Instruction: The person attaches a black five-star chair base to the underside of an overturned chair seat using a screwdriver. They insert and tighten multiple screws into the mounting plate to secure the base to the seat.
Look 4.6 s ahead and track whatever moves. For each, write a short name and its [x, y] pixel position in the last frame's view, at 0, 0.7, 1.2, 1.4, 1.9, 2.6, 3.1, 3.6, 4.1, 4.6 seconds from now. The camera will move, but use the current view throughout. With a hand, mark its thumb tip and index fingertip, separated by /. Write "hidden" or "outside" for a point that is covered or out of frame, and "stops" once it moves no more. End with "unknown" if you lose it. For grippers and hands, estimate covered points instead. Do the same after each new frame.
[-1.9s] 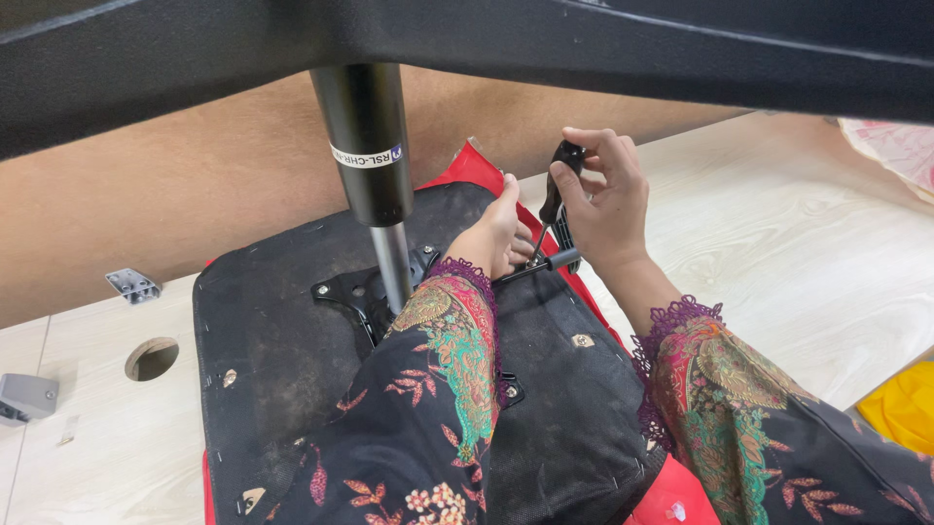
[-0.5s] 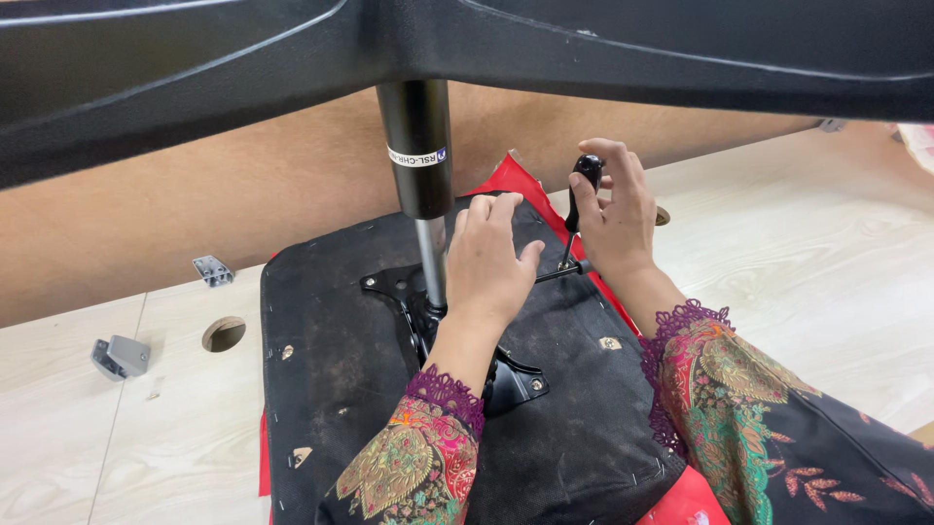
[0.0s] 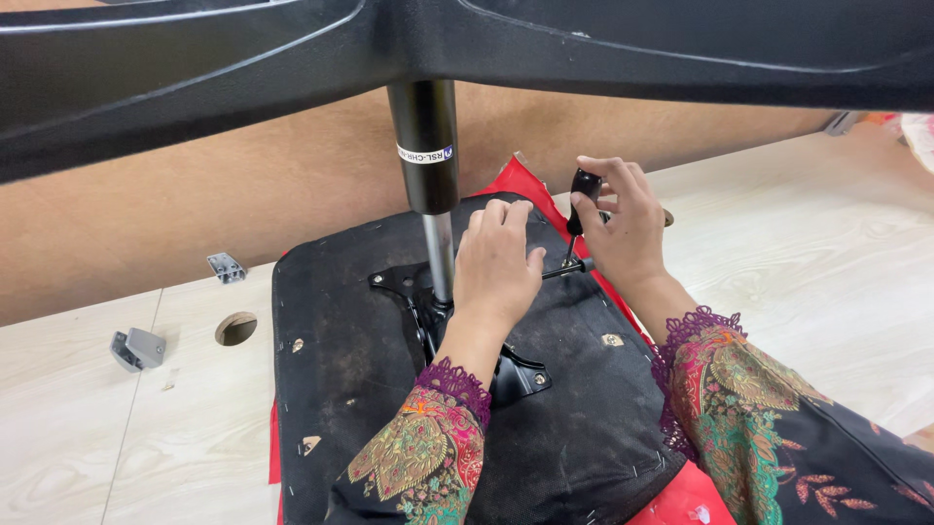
left hand: [541, 255]/[528, 209] [538, 251]/[527, 217] [539, 252]/[528, 222] [540, 253]/[530, 225] stops
right hand: [575, 196]/[580, 161] [584, 188]/[602, 165] [597, 176]/[595, 142] [583, 174]/[593, 154] [590, 176]/[589, 140] [601, 162]/[603, 144] [586, 166]/[596, 151] [590, 165]/[606, 153] [589, 176]/[597, 145] [594, 175]/[599, 136]

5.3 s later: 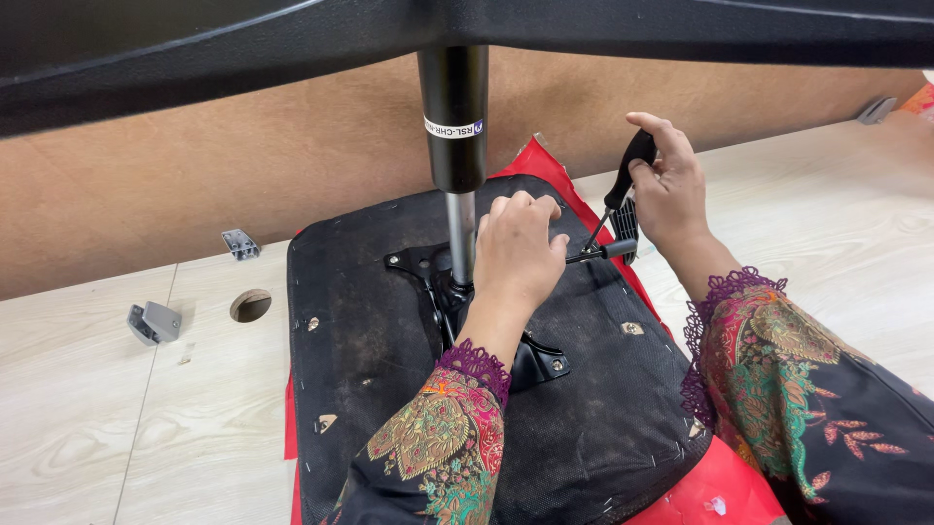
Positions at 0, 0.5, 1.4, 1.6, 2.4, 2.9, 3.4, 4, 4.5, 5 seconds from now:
right hand: [633, 162]/[628, 120] [604, 163]/[622, 125] [614, 155]/[622, 129] [633, 140]/[626, 124] [630, 150]/[626, 122] [601, 158]/[621, 146] [610, 166]/[615, 134] [611, 166]/[627, 140] [606, 165]/[627, 131] [638, 159]/[645, 130]

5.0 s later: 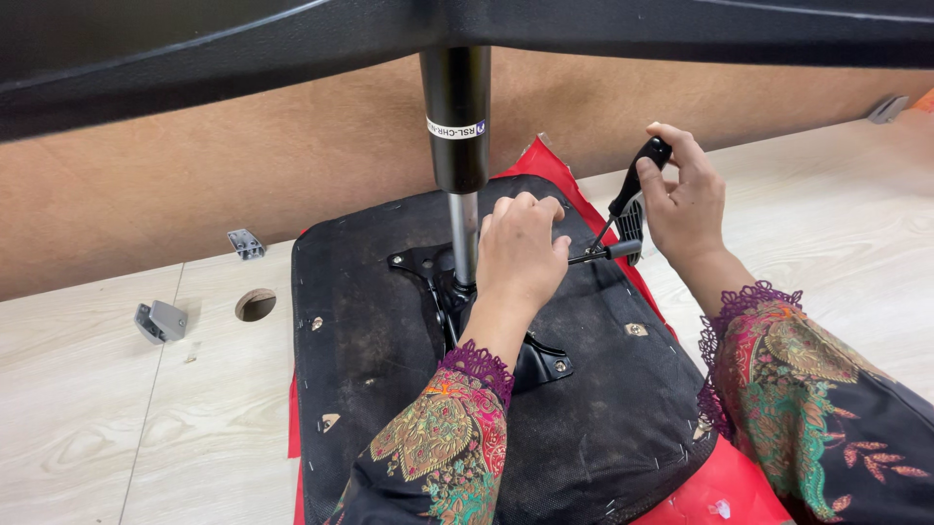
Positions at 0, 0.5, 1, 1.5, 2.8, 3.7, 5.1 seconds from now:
black-handled screwdriver: [626, 194] [610, 204] [609, 197] [611, 202] [609, 200] [614, 199] [621, 204]
right hand: [642, 160]/[650, 131] [600, 168]/[626, 144] [612, 172]/[621, 140] [601, 163]/[635, 146] [609, 183]/[623, 142] [617, 162]/[628, 143] [625, 166]/[645, 146]

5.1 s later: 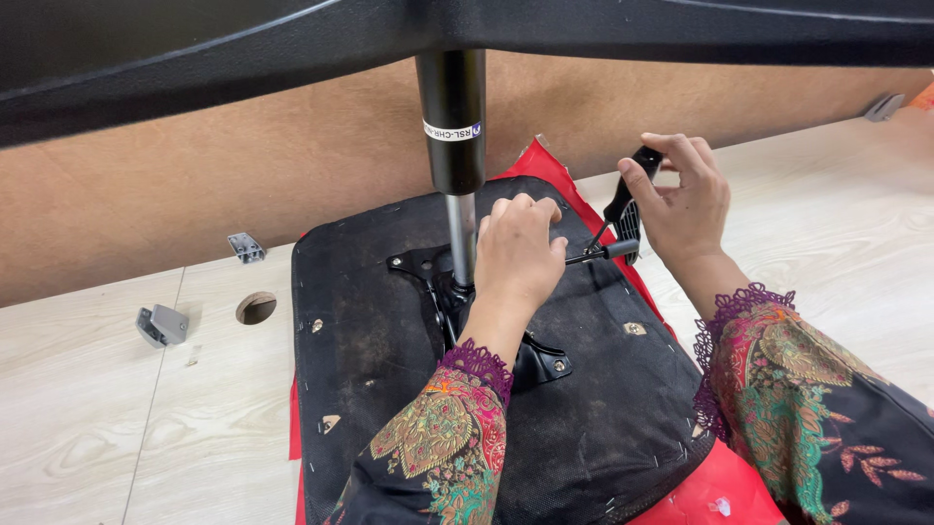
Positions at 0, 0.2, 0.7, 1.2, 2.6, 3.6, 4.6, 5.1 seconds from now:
black-handled screwdriver: [619, 203] [614, 198] stops
right hand: [623, 165]/[642, 144] [624, 167]/[629, 139] [593, 167]/[621, 147] [603, 168]/[605, 141] [606, 166]/[626, 142] [616, 161]/[630, 142] [617, 159]/[627, 140] [609, 159]/[617, 149]

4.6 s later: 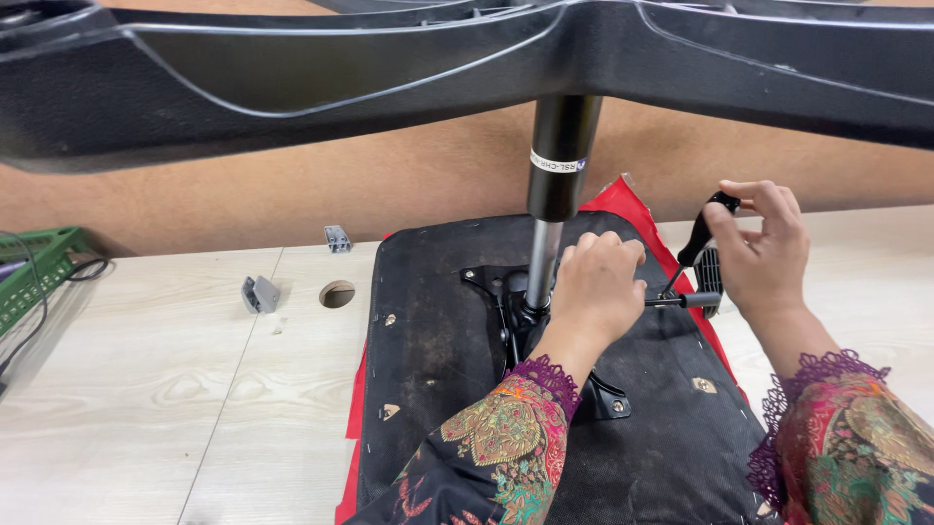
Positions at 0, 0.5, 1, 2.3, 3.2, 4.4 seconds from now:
right hand: [710, 207]/[723, 191] [700, 206]/[710, 198] [715, 210]/[720, 196] [721, 206]/[718, 194] [699, 235]/[716, 187] [683, 210]/[704, 196]

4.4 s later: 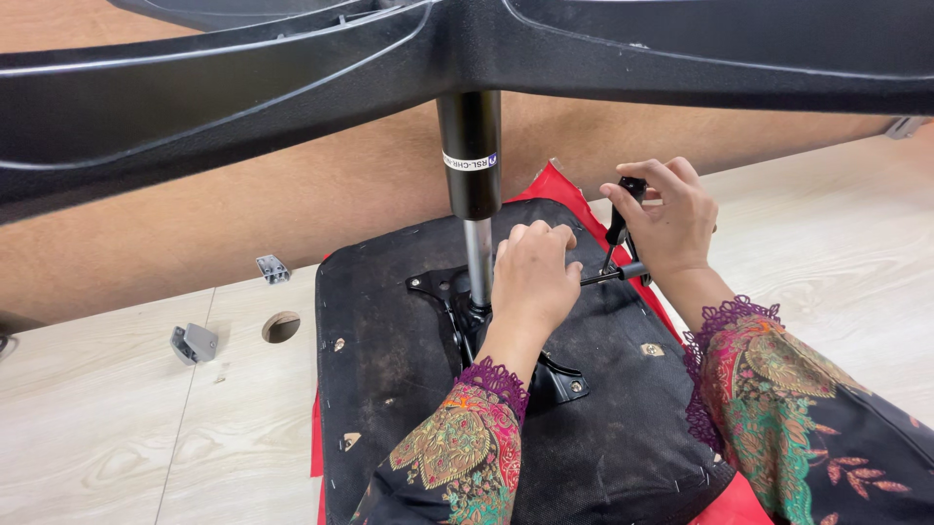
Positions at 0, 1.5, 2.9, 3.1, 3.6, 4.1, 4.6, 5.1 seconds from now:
right hand: [606, 188]/[624, 172] [629, 178]/[637, 173] [617, 190]/[617, 173] stops

